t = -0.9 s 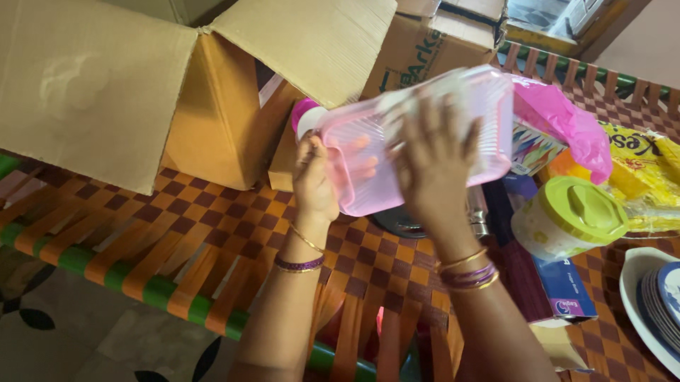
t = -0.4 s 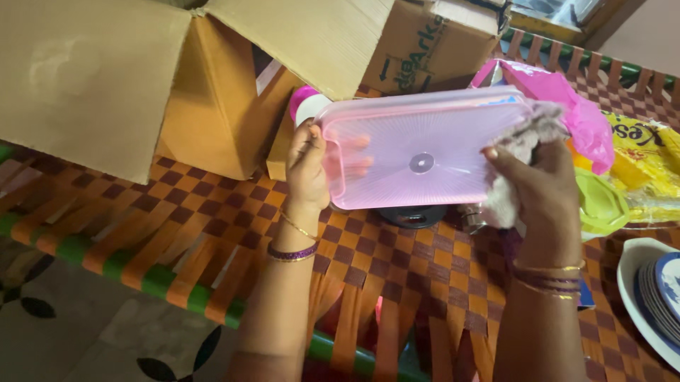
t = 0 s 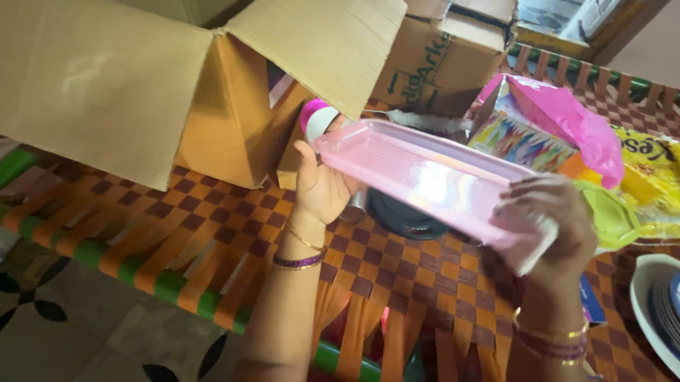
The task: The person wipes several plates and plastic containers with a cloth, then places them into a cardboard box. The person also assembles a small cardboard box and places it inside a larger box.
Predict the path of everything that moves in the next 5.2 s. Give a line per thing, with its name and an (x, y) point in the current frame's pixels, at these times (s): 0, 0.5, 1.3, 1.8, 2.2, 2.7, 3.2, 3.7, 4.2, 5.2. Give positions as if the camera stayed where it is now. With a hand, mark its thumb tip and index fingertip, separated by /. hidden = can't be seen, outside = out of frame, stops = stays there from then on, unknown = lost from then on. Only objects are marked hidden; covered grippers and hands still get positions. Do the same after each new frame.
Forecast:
translucent pink plastic tray: (430, 180) (396, 197) (413, 206) (400, 184) (405, 193) (402, 178) (392, 170) (383, 157) (383, 152) (437, 138)
white wiping cloth: (531, 236) (483, 200) (396, 178) (420, 178) (419, 159) (395, 185) (414, 184) (436, 195) (441, 212) (516, 244)
left hand: (302, 143)/(349, 115) (332, 135)/(353, 120) (352, 145)/(377, 139) (319, 138)/(353, 122) (338, 146)/(369, 133) (321, 142)/(357, 125) (316, 139)/(347, 120) (296, 145)/(324, 116) (296, 152)/(320, 123) (402, 161)/(385, 137)
right hand: (493, 218)/(508, 199) (471, 210)/(484, 180) (374, 195)/(377, 163) (413, 199)/(413, 166) (419, 164)/(426, 131) (374, 217)/(362, 186) (421, 199)/(418, 173) (422, 198)/(422, 178) (402, 230)/(403, 202) (496, 226)/(496, 213)

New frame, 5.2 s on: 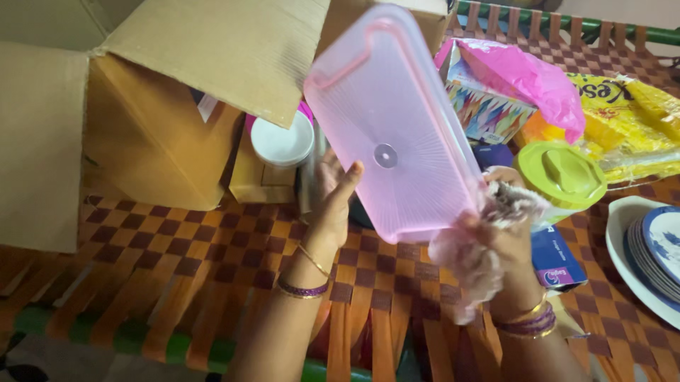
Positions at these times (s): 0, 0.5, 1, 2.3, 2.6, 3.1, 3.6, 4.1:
translucent pink plastic tray: (391, 133) (410, 164) (386, 155) (581, 160) (580, 161) (567, 153) (577, 162) (586, 188)
white wiping cloth: (487, 233) (449, 184) (441, 186) (588, 201) (601, 197) (637, 189) (652, 176) (535, 135)
black oval tray with handles: hidden hidden hidden (384, 171) (391, 158) (349, 111) (325, 80) (336, 133)
left hand: (358, 163)/(339, 138) (378, 177)/(374, 168) (351, 173)/(349, 162) (390, 228)/(399, 207) (386, 201)/(389, 189) (322, 173)/(321, 169) (228, 138)/(245, 111) (217, 116)/(243, 102)
right hand: (464, 217)/(463, 203) (427, 191)/(459, 164) (412, 205)/(473, 163) (577, 214)/(600, 177) (596, 210)/(612, 171) (634, 195)/(660, 164) (641, 173)/outside (538, 131)/(542, 111)

